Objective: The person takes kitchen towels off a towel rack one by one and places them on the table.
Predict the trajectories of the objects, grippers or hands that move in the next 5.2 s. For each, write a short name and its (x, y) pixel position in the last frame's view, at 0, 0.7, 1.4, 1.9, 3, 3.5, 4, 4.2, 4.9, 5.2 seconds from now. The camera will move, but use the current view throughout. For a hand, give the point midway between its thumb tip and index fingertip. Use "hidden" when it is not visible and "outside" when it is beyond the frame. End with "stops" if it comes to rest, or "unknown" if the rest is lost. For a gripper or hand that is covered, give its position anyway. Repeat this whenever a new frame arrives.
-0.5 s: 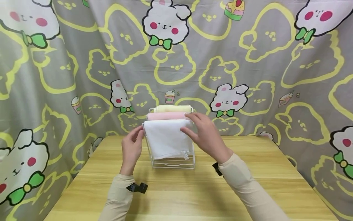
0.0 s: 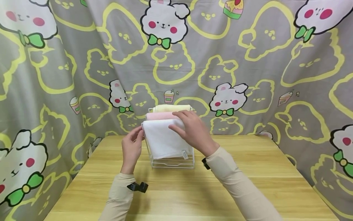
right hand: (171, 121) (167, 122) (167, 123) (166, 122) (169, 121) (170, 122) (174, 124) (177, 125) (179, 126) (180, 126)

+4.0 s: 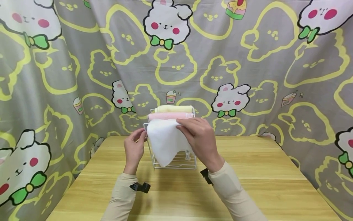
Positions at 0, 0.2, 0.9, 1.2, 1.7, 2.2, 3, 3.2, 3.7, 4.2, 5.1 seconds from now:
white towel: (169, 139) (170, 140) (171, 143) (171, 143) (172, 149) (179, 158) (187, 168) (185, 173) (177, 184) (175, 188) (177, 188)
right hand: (176, 125) (179, 126) (182, 127) (182, 127) (183, 129) (190, 138) (197, 147) (193, 154) (182, 165) (178, 166) (178, 164)

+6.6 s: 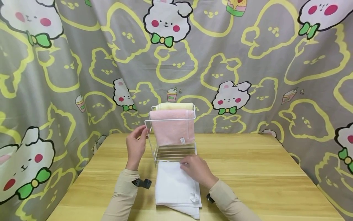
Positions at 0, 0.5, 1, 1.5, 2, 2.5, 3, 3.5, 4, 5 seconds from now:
right hand: (180, 166) (187, 162) (190, 153) (192, 139) (185, 125) (178, 113) (173, 113) stops

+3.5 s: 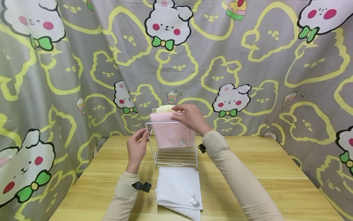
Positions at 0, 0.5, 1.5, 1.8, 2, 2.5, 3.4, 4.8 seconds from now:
pink towel: (173, 130) (173, 129) (173, 130) (174, 130) (174, 129) (173, 125) (172, 114) (209, 140)
right hand: (171, 114) (171, 114) (172, 115) (173, 113) (173, 112) (173, 109) (176, 98) (220, 119)

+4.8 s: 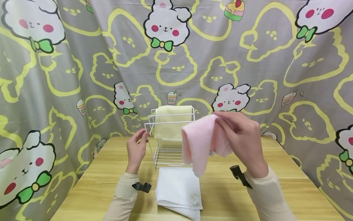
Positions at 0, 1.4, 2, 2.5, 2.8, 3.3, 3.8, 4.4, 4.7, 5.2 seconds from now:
pink towel: (207, 140) (225, 183) (222, 193) (221, 197) (219, 193) (221, 191) stops
right hand: (217, 119) (228, 163) (223, 170) (219, 173) (218, 168) (220, 165) (221, 166) (221, 169) stops

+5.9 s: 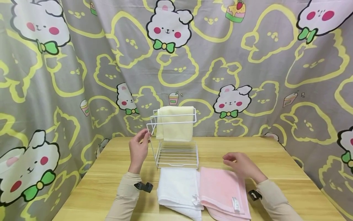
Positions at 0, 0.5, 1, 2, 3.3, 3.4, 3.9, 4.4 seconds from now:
yellow towel: (175, 123) (175, 123) (175, 123) (175, 123) (177, 122) (177, 121) (178, 113) (179, 104)
right hand: (225, 161) (218, 135) (199, 110) (176, 105) (177, 106) (177, 105) (179, 98) (184, 90)

